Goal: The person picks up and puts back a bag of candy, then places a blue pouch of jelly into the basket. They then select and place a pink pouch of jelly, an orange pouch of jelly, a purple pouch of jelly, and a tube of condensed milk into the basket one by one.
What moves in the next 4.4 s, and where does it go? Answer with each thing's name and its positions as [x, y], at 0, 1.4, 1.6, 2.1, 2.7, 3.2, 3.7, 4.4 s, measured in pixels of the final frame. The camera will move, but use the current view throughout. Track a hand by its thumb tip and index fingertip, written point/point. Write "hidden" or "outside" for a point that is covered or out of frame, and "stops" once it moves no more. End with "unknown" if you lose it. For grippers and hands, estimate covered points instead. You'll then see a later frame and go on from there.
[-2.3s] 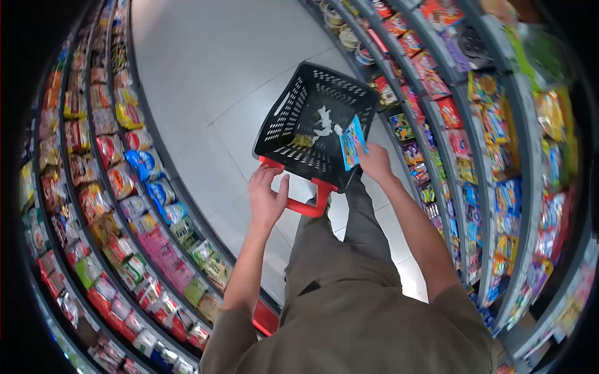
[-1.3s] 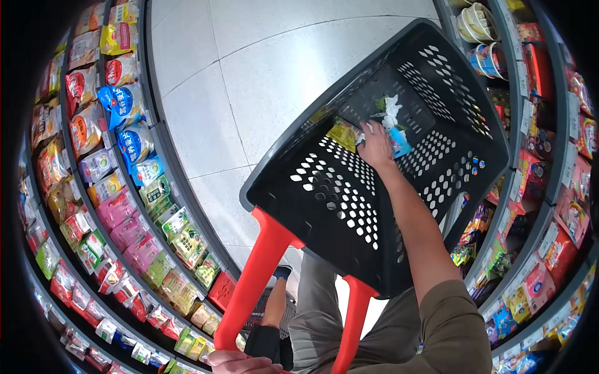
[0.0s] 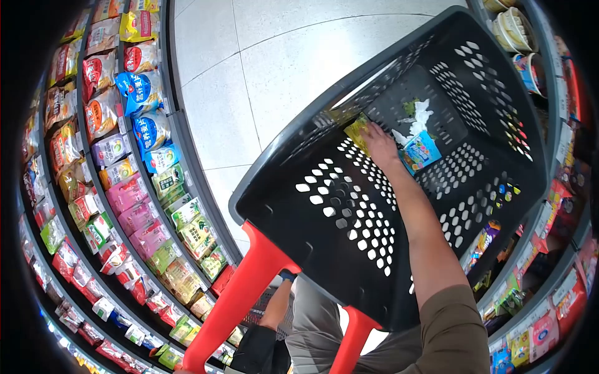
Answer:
black shopping basket with red handle: [388, 173] [448, 189] stops
yellow and blue Chupa Chups candy bag: [360, 133] [460, 281] hidden hidden hidden hidden hidden hidden
right hand: [373, 143]/[362, 129] outside unknown

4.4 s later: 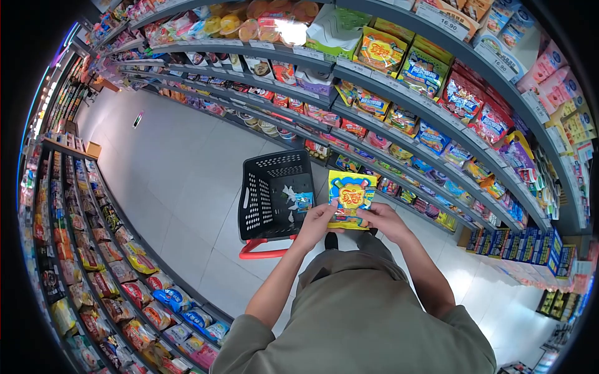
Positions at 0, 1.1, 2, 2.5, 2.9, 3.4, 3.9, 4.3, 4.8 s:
yellow and blue Chupa Chups candy bag: [351, 199] [337, 203] [356, 90] [352, 88] [349, 87] [342, 91] stops
left hand: [334, 202]/[344, 211] [304, 221]/[308, 219] [276, 243]/[275, 248] [275, 243]/[274, 247] unknown
right hand: [359, 210]/[357, 216] [346, 204]/[351, 211] [364, 86]/[364, 93] [361, 83]/[360, 89] [352, 87]/[356, 100] [347, 93]/[355, 99] [357, 153]/[358, 158] [379, 197]/[379, 199] [405, 117]/[408, 106]

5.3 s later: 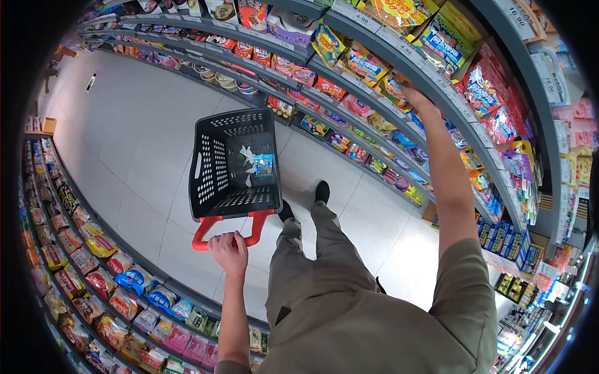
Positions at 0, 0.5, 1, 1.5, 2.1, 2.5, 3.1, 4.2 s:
right hand: [402, 85]/[409, 71] [401, 105]/[401, 100] [404, 108]/[405, 103] [404, 109]/[405, 103] [402, 114]/[402, 105] [403, 112]/[403, 103] [407, 75]/[415, 70] [419, 77]/[423, 67]

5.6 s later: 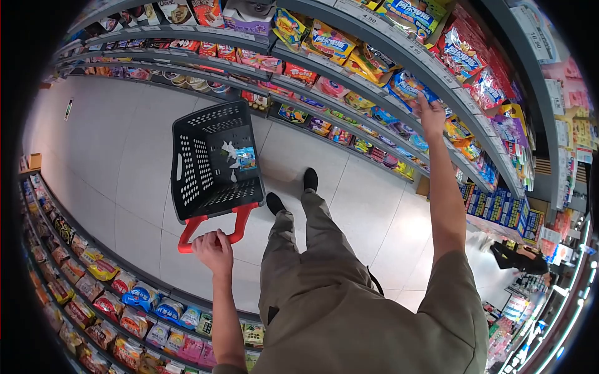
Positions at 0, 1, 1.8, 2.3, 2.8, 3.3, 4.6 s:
black shopping basket with red handle: [217, 164] [220, 163] [234, 167] [264, 169] [276, 175] [287, 191] [301, 211]
left hand: [219, 231]/[219, 237] [219, 232]/[219, 236] [221, 233]/[221, 237] [225, 229]/[221, 234] [228, 230]/[222, 235] [243, 236]/[235, 241] [264, 258]/[260, 264]
right hand: [420, 95]/[419, 97] [430, 99]/[426, 101] [428, 118]/[429, 115] [437, 164]/[433, 162] [440, 190]/[436, 189] [437, 198]/[433, 197] [465, 134]/[461, 132]

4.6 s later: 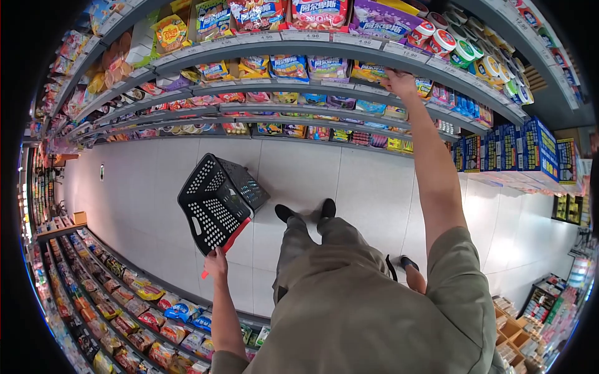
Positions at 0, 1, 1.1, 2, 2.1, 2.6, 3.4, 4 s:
orange and yellow Alpenliebe candy bag: [419, 87] [414, 84] [415, 85] [369, 108] [361, 120] [349, 138] [384, 98] [415, 87]
left hand: [217, 247]/[220, 254] [217, 247]/[221, 256] [217, 247]/[220, 255] [234, 215]/[231, 207] [265, 197]/[259, 180] [319, 177]/[322, 165] [260, 203]/[259, 194] [221, 238]/[216, 233]
right hand: [385, 70]/[385, 71] [399, 68]/[394, 69] [400, 67]/[396, 68] [391, 109]/[387, 117] [383, 119]/[379, 126] [374, 138]/[368, 142] [396, 107]/[391, 114] [388, 68]/[387, 68]

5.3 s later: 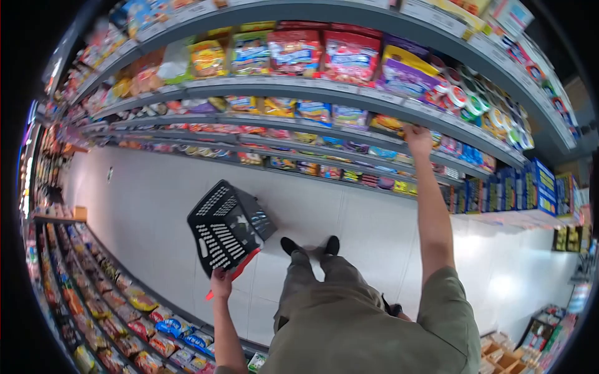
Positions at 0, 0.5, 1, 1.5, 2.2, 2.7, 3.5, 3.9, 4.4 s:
black shopping basket with red handle: [228, 227] [214, 233] [218, 233] [195, 242] [166, 252] [205, 232] [206, 214] [185, 221] [178, 239]
light blue snack pouch: hidden hidden hidden [252, 225] [252, 225] [249, 224] [248, 216] [233, 232] [218, 245]
left hand: [228, 271]/[223, 269] [227, 267]/[227, 272] [229, 269]/[230, 273] [220, 273]/[222, 277] [205, 289]/[208, 294] [200, 285]/[202, 290] [191, 274]/[196, 282] [194, 278]/[199, 283] [190, 273]/[196, 279]
right hand: [404, 124]/[411, 130] [401, 138]/[413, 135] [344, 216]/[343, 218] [333, 249]/[335, 250] [249, 247]/[253, 247] [244, 215]/[246, 211] [247, 219]/[250, 221] [235, 228]/[237, 227] [223, 243]/[223, 241]

